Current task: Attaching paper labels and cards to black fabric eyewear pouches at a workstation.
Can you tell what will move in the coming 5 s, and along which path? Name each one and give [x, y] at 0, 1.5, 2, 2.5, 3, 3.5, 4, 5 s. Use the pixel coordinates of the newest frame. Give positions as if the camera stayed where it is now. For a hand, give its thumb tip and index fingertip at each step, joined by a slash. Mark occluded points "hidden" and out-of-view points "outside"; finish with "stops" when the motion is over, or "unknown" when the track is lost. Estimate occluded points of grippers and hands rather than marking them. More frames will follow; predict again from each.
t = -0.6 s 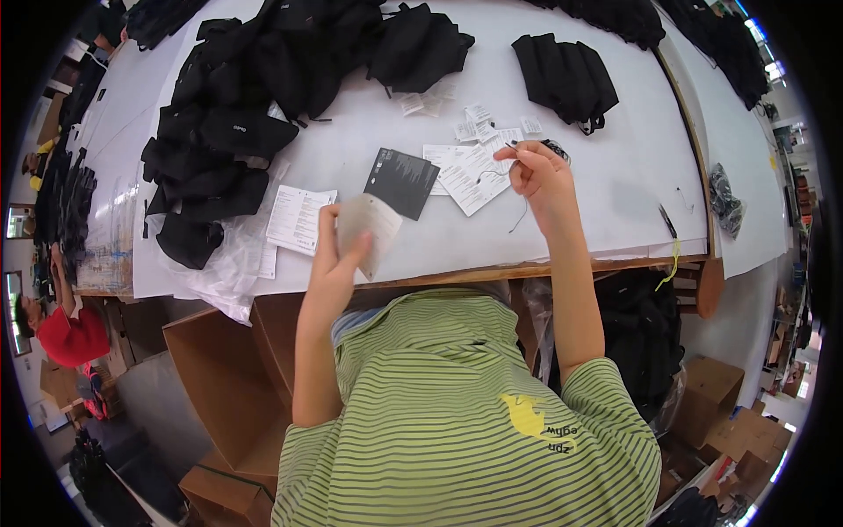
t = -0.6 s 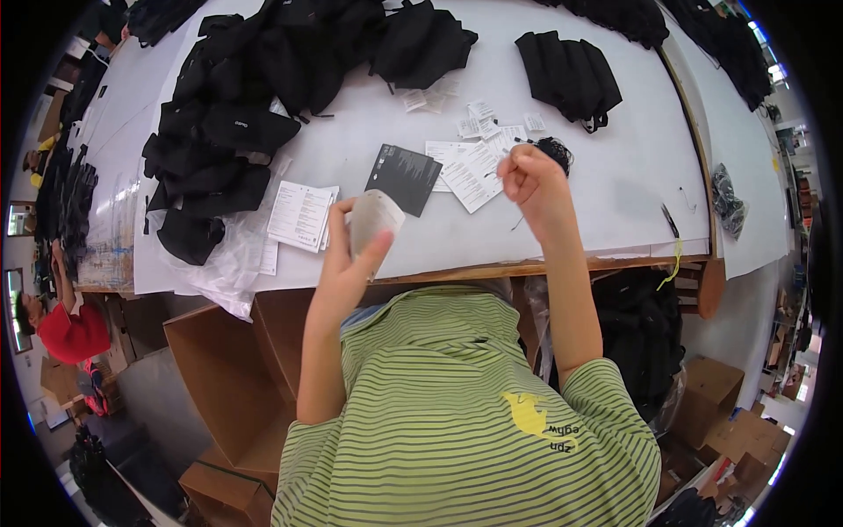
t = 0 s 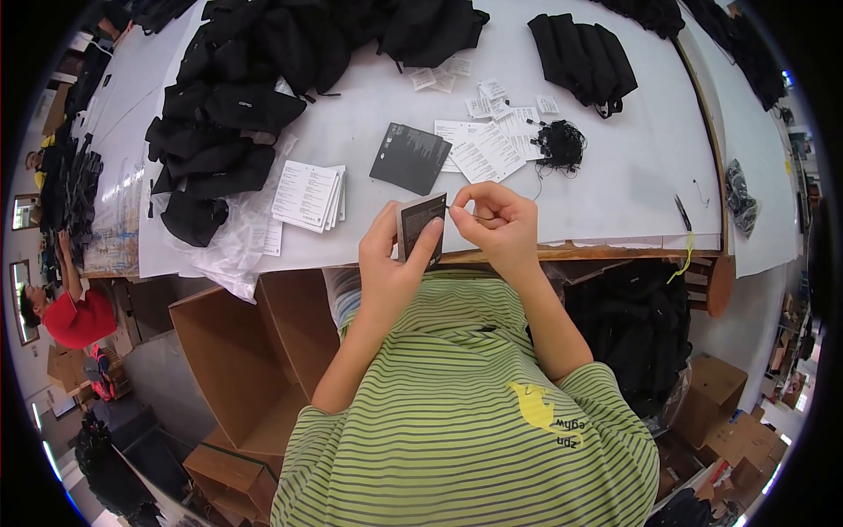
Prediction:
black hang card with white paper label: [421, 229] [449, 239] [458, 235] [467, 230] [478, 225] [477, 230] [479, 239] [486, 258]
black fabric eyewear pouch: hidden [320, 10] [437, 131] [439, 158] [438, 154] [435, 160] [430, 166] [446, 192]
left hand: [437, 224]/[431, 218] [334, 5]/[327, 12] [461, 166]/[462, 149] [437, 208]/[432, 204] [457, 214]/[455, 207] [458, 224]/[454, 218] [463, 252]/[461, 243] [422, 214]/[435, 194]
right hand: [452, 212]/[457, 207] [460, 231]/[461, 232] [478, 169]/[477, 165] [457, 219]/[458, 207] [497, 198]/[504, 197] [479, 206]/[480, 208] [461, 204]/[468, 207] [492, 194]/[497, 186]

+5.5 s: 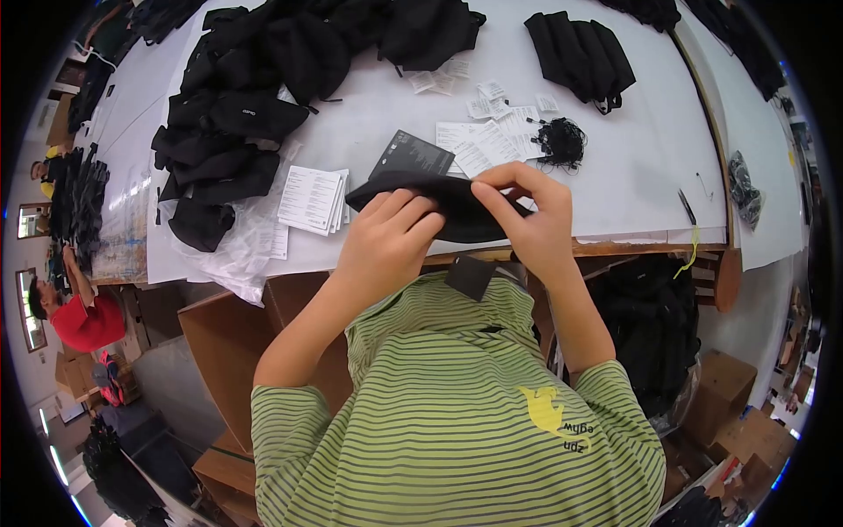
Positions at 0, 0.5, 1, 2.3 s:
black hang card with white paper label: [470, 275] [482, 259] [529, 266] [507, 207]
thin black tag string: hidden [483, 228] [501, 234] [534, 212]
black fabric eyewear pouch: [445, 207] [436, 210] [434, 207] [473, 264]
left hand: [430, 231]/[436, 222] [416, 232]/[416, 218] [417, 225]/[415, 211] [450, 285]/[450, 269]
right hand: [479, 189]/[480, 183] [503, 237]/[505, 211] [519, 268]/[523, 259] [512, 206]/[523, 223]

